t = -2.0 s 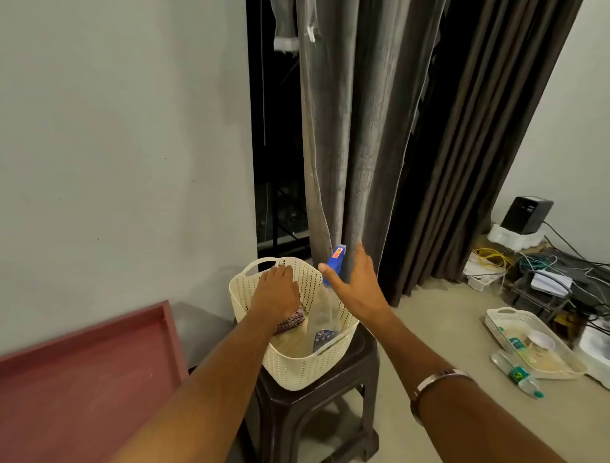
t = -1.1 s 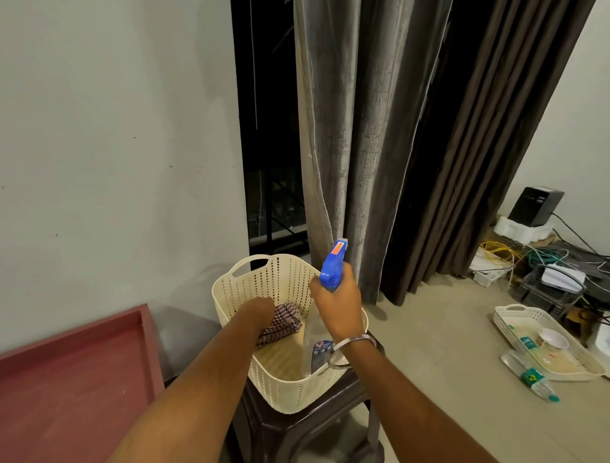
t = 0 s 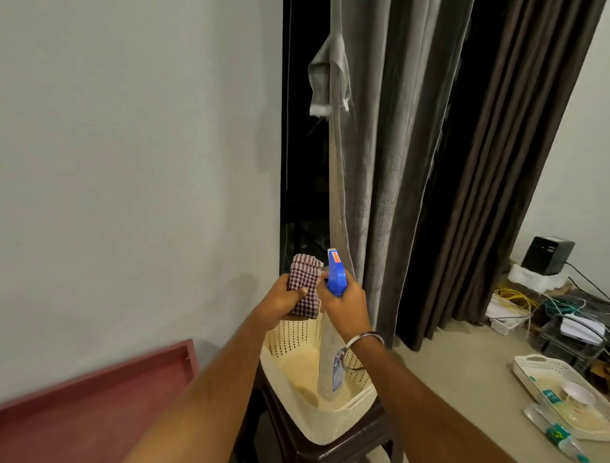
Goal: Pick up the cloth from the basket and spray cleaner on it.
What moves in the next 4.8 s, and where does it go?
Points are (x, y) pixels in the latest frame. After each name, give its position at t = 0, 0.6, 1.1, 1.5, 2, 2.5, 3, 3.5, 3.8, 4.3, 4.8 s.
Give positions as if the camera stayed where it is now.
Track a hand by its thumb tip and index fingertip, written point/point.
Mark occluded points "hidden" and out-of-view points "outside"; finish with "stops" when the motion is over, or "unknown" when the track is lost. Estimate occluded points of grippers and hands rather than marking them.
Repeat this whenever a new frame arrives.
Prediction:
checkered cloth: (305, 285) (272, 243) (253, 240) (248, 233) (244, 232) (243, 235) (244, 236) (249, 240) (252, 248) (259, 244) (281, 238)
clear spray bottle with blue nozzle: (333, 329) (318, 356) (314, 359) (298, 381) (310, 387) (301, 400) (308, 401) (297, 383) (298, 375) (321, 373) (334, 359)
left hand: (307, 289)/(300, 279) (257, 239)/(273, 241) (234, 233)/(252, 232) (229, 228)/(245, 228) (224, 226)/(242, 223) (221, 227)/(238, 224) (223, 228)/(241, 225) (228, 234)/(245, 234) (233, 241)/(249, 238) (235, 235)/(250, 231) (262, 229)/(272, 229)
right hand: (319, 281)/(322, 274) (273, 269)/(283, 281) (273, 268)/(280, 275) (245, 297)/(255, 297) (264, 299)/(275, 302) (254, 318)/(262, 329) (255, 322)/(266, 327) (246, 289)/(258, 290) (253, 274)/(260, 283) (281, 282)/(289, 288) (303, 272)/(311, 279)

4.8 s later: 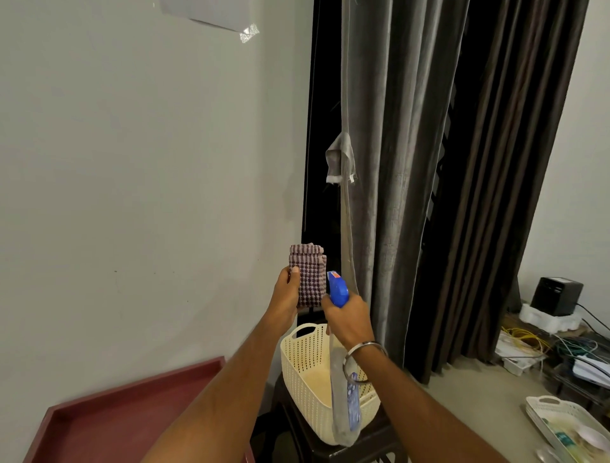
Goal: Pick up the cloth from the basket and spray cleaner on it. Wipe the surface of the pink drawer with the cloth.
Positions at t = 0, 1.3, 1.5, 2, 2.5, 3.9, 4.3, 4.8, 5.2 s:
checkered cloth: (308, 275) (325, 340) (324, 341) (313, 336) (281, 340) (225, 403) (226, 426) (232, 426) (226, 413)
clear spray bottle with blue nozzle: (343, 363) (350, 373) (351, 374) (351, 371) (358, 374) (358, 374) (358, 374) (358, 374) hidden
left hand: (295, 268)/(300, 268) (326, 346)/(315, 332) (326, 346)/(314, 332) (315, 345)/(302, 328) (280, 357)/(272, 336) outside outside outside outside
right hand: (322, 297)/(327, 301) (335, 329)/(349, 327) (337, 337)/(355, 331) (331, 347)/(384, 332) (279, 333)/(295, 326) (223, 420)/(230, 396) (232, 444)/(231, 418) (235, 441)/(240, 414) (236, 424)/(236, 399)

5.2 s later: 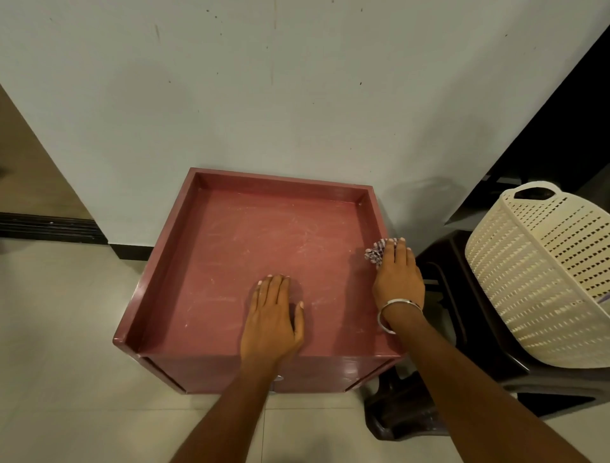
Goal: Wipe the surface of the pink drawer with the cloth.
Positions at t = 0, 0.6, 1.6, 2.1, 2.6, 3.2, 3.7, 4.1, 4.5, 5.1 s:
checkered cloth: (378, 252) (372, 234) (363, 205) (366, 210) (365, 196) (331, 184) (331, 182) (278, 178) (281, 177) (265, 176)
left hand: (299, 304)/(284, 279) (301, 304)/(286, 278) (299, 304)/(284, 277) (303, 303)/(287, 274) (317, 289)/(304, 258) (313, 283)/(298, 255) (313, 284)/(299, 258) (313, 289)/(301, 265) (305, 281)/(294, 256) (302, 282)/(291, 261)
right hand: (389, 270)/(394, 242) (383, 247)/(389, 224) (368, 219)/(376, 199) (374, 225)/(383, 201) (375, 206)/(379, 195) (338, 191)/(340, 178) (341, 199)/(341, 174) (283, 186)/(282, 173) (285, 184)/(287, 170) (273, 183)/(272, 171)

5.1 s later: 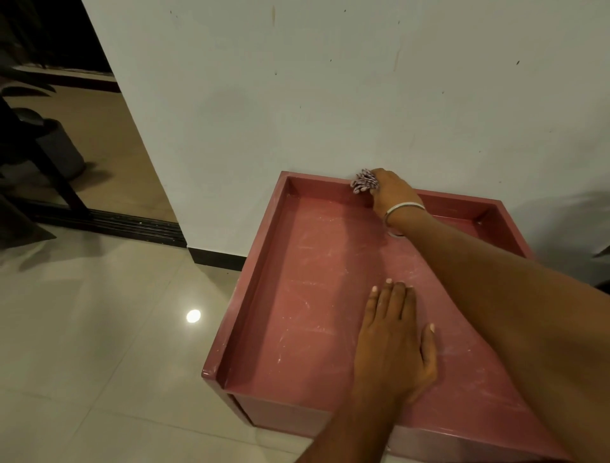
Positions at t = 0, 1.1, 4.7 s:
checkered cloth: (365, 181) (263, 183) (316, 275)
left hand: (428, 322)/(407, 290) (351, 302)/(334, 263) (297, 318)/(282, 276)
right hand: (374, 190)/(372, 176) (268, 190)/(262, 178) (339, 289)/(315, 252)

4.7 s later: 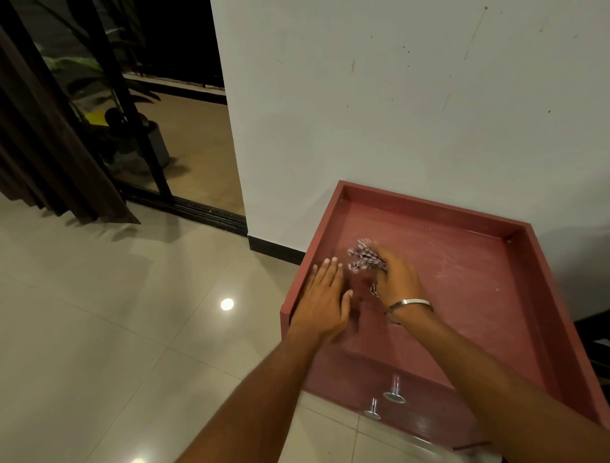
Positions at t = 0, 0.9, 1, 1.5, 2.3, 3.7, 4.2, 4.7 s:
checkered cloth: (366, 259) (394, 293) (365, 290) (347, 282) (336, 259) (339, 235) (341, 227) (342, 221)
left hand: (348, 288)/(339, 258) (333, 263)/(328, 232) (331, 262)/(326, 232) (333, 261)/(330, 234) (331, 257)/(324, 229) (335, 242)/(330, 217) (337, 236)/(332, 211) (338, 232)/(334, 207)
right hand: (382, 271)/(367, 242) (384, 303)/(394, 276) (363, 302)/(372, 272) (309, 299)/(325, 267) (326, 271)/(344, 248) (338, 243)/(351, 224) (342, 233)/(352, 214) (339, 225)/(349, 209)

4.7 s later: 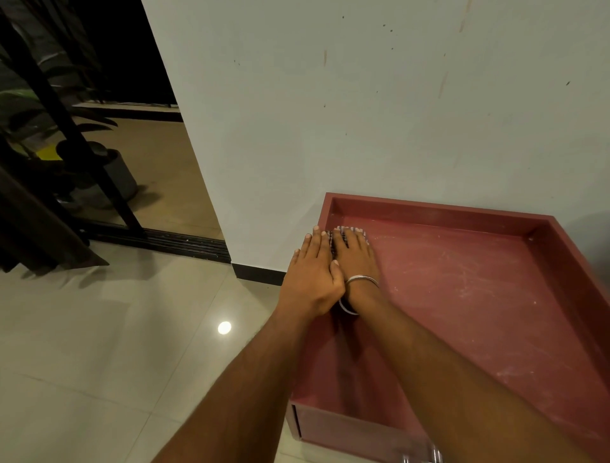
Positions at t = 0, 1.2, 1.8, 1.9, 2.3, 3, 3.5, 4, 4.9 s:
checkered cloth: (336, 242) (345, 221) (363, 226) (370, 227) (367, 229) (386, 245) (384, 259) (365, 270) (393, 292)
left hand: (334, 259)/(325, 228) (336, 249)/(326, 218) (336, 250)/(325, 218) (337, 251)/(326, 218) (338, 250)/(327, 216) (336, 257)/(324, 221) (337, 264)/(325, 226) (337, 271)/(326, 232) (337, 290)/(326, 248)
right hand: (334, 247)/(342, 225) (341, 226)/(352, 209) (363, 233)/(371, 214) (370, 232)/(378, 214) (365, 235)/(374, 214) (382, 253)/(393, 230) (380, 268)/(392, 241) (362, 280)/(376, 250) (386, 301)/(405, 269)

